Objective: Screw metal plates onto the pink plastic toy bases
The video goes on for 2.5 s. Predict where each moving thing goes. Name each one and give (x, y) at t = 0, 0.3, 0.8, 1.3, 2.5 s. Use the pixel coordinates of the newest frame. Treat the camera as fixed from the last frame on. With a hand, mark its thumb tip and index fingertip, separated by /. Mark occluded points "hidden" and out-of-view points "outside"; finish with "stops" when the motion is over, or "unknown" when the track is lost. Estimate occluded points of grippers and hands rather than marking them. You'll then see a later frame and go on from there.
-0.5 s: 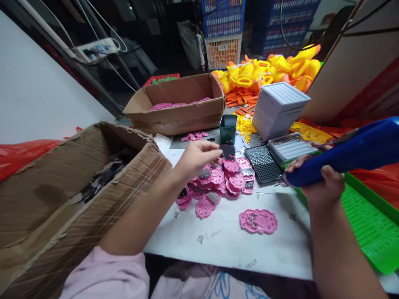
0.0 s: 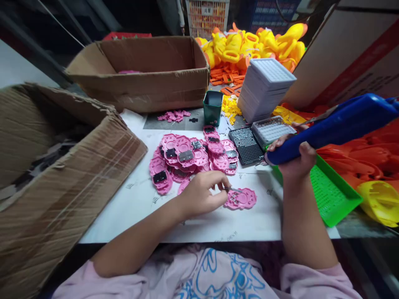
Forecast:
blue electric screwdriver: (334, 128) (324, 128) (326, 127) (331, 90) (301, 92)
small dark metal plate: (228, 190) (235, 198) stops
left hand: (223, 190)/(229, 190) (230, 196)/(230, 198) (239, 209)/(235, 206) (236, 203)/(239, 204) (234, 203)/(238, 205)
right hand: (300, 143)/(293, 133) (298, 143)/(289, 131) (298, 144)/(287, 129) (298, 109)/(293, 101) (276, 108)/(273, 105)

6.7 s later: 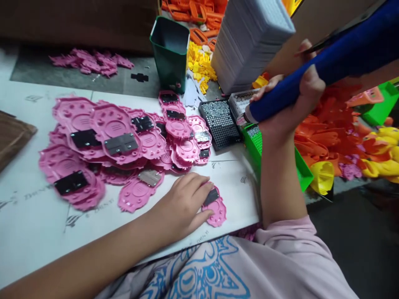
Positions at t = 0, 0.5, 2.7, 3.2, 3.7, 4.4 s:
blue electric screwdriver: (327, 68) (300, 73) hidden hidden (253, 192) (307, 54)
pink plastic toy base: (214, 206) (210, 203) (208, 206) (211, 210) (211, 210) (208, 200)
left hand: (209, 206)/(212, 188) (206, 200)/(212, 186) (202, 198)/(211, 191) (211, 208)/(212, 193) (209, 203)/(213, 190) (218, 230)/(215, 180)
right hand: (309, 67)/(292, 69) (284, 72)/(278, 73) unknown

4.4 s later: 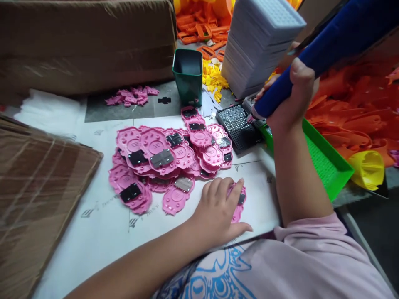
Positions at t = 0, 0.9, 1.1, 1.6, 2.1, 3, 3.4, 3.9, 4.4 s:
blue electric screwdriver: (324, 51) (358, 87) (369, 99) (341, 173) (322, 186) (354, 41) (342, 48) (362, 38) (354, 44)
pink plastic toy base: (238, 203) (238, 196) stops
small dark metal plate: (241, 199) (242, 196) (240, 190) stops
left hand: (252, 233)/(242, 183) (236, 209)/(241, 189) (236, 206)/(243, 197) (239, 206)/(244, 197) (239, 206)/(245, 197) (229, 207)/(245, 198) (231, 207)/(244, 199) (232, 207)/(244, 198) (234, 208)/(244, 198)

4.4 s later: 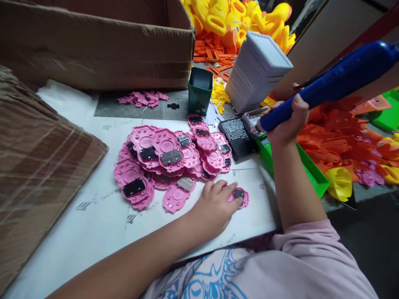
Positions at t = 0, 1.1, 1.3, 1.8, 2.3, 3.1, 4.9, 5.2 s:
blue electric screwdriver: (327, 86) (326, 181) (327, 177) (326, 181) (324, 174) (311, 175) (349, 144) (349, 144)
pink plastic toy base: (236, 197) (237, 200) (237, 200) (237, 200) (236, 198) (237, 198) (231, 172) hidden
small dark metal plate: (238, 194) (240, 201) (240, 201) (240, 201) (239, 198) (239, 197) (234, 172) hidden
left hand: (231, 209)/(240, 200) (237, 199)/(232, 198) (237, 197)/(233, 198) (239, 199)/(236, 199) (241, 218)/(236, 186) (234, 209)/(233, 191) (231, 189)/(225, 166) (201, 161)/(195, 142)
right hand: (300, 98)/(291, 95) (382, 208)/(336, 148) (389, 204)/(338, 146) outside/(349, 147) (344, 188)/(322, 159) (299, 187)/(287, 162) (299, 150)/(343, 127) (224, 163)/(235, 139)

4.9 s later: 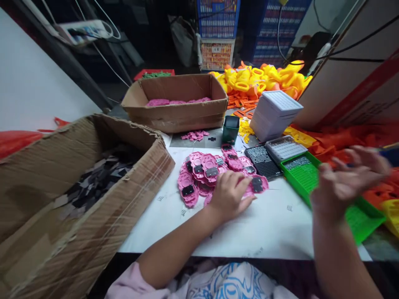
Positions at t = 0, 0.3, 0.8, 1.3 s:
pile of pink toy bases with plates: (209, 172) (216, 177) (215, 172) (213, 176)
left hand: (255, 197)/(250, 180) (232, 175)/(228, 162) (223, 168)/(218, 150) (196, 175)/(192, 163)
right hand: (302, 167)/(336, 151) (249, 177)/(255, 159) (225, 189)/(224, 169) (228, 186)/(227, 169)

